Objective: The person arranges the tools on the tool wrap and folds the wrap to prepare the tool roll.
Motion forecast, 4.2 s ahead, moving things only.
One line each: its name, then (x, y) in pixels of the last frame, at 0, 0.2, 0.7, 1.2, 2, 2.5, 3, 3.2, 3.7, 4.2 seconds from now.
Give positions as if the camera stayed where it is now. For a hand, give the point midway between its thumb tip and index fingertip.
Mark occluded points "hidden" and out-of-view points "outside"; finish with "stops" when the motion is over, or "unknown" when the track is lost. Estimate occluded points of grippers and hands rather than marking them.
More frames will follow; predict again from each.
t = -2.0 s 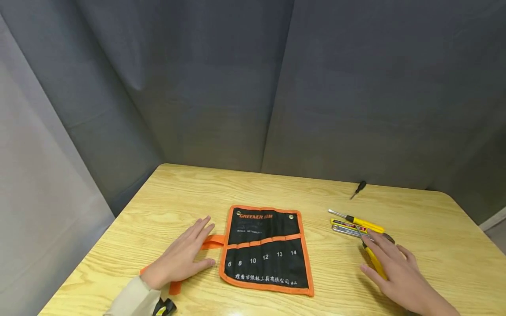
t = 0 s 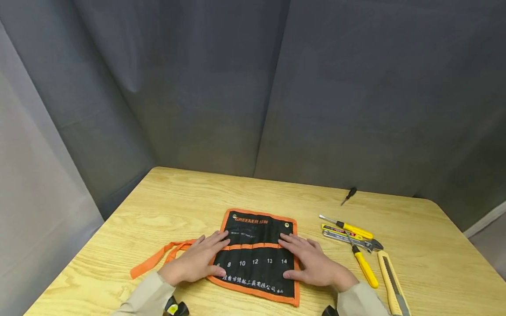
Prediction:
left hand: (238, 252) (236, 247) (237, 244) (243, 242) (249, 238) (252, 239) (254, 243) (252, 247) (250, 247) unknown
right hand: (285, 253) (288, 256) (293, 269) (293, 280) (286, 291) (273, 299) (268, 303) (267, 303) (277, 301) (330, 284)

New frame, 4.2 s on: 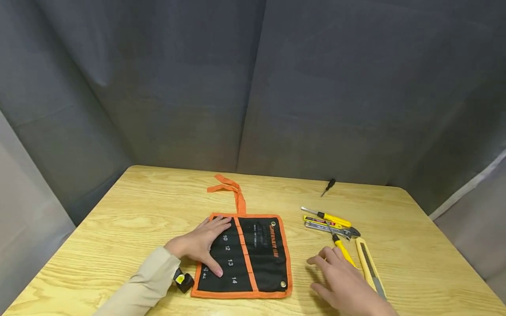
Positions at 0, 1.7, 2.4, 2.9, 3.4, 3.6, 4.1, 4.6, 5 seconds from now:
pale yellow utility knife: (370, 269) hidden hidden hidden (393, 259) (378, 253) (339, 256) (310, 262) (298, 270)

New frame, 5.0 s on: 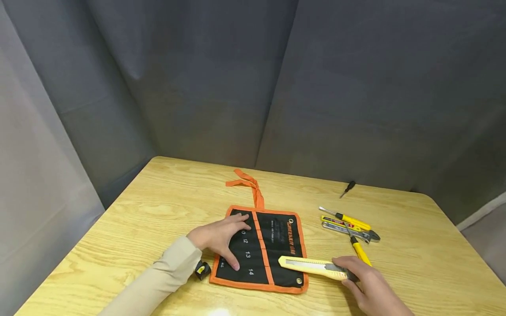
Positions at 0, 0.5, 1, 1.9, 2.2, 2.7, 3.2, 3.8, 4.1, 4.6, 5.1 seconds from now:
pale yellow utility knife: (316, 268) (307, 270) (305, 273) (290, 275) (288, 274) (286, 274) stops
right hand: (339, 269) (331, 272) (329, 273) (306, 272) (301, 271) (294, 275) (288, 274) (283, 276) (282, 276) (286, 275) (326, 246)

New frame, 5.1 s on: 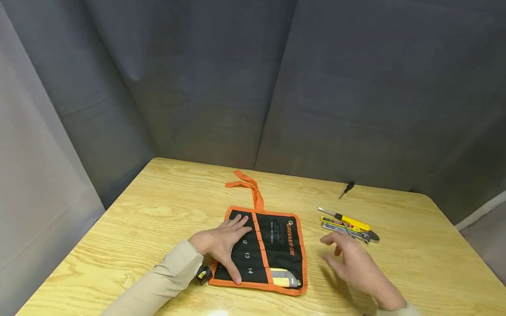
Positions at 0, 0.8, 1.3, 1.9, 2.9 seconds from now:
yellow-handled screwdriver: (357, 248) (356, 246) (356, 247) (355, 248) (332, 237)
right hand: (326, 247) (360, 253) (364, 256) (365, 258) (343, 241)

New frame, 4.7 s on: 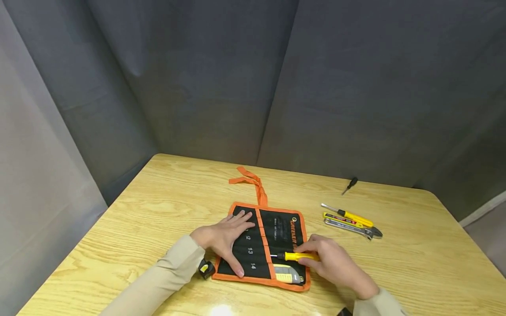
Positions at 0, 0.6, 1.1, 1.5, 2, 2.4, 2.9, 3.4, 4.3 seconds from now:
yellow-handled screwdriver: (293, 256) (290, 255) (288, 258) (284, 257) (280, 254) (276, 254) stops
right hand: (302, 253) (294, 252) (295, 257) (293, 255) (288, 253) (285, 252) (281, 251) (277, 250) (279, 253)

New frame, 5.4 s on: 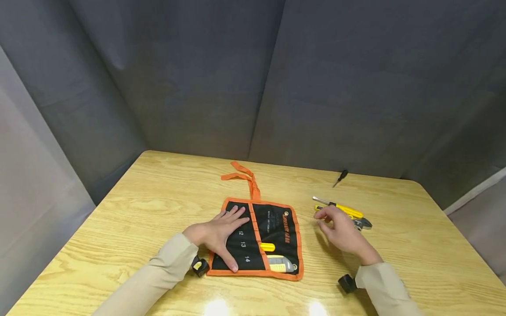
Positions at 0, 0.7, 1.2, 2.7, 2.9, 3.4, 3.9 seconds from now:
silver adjustable wrench: (361, 223) (341, 220) (345, 221) (334, 222) (320, 223) (285, 234) (283, 233)
right hand: (321, 218) (353, 223) (359, 226) (346, 225) (330, 225) (297, 235) (293, 234)

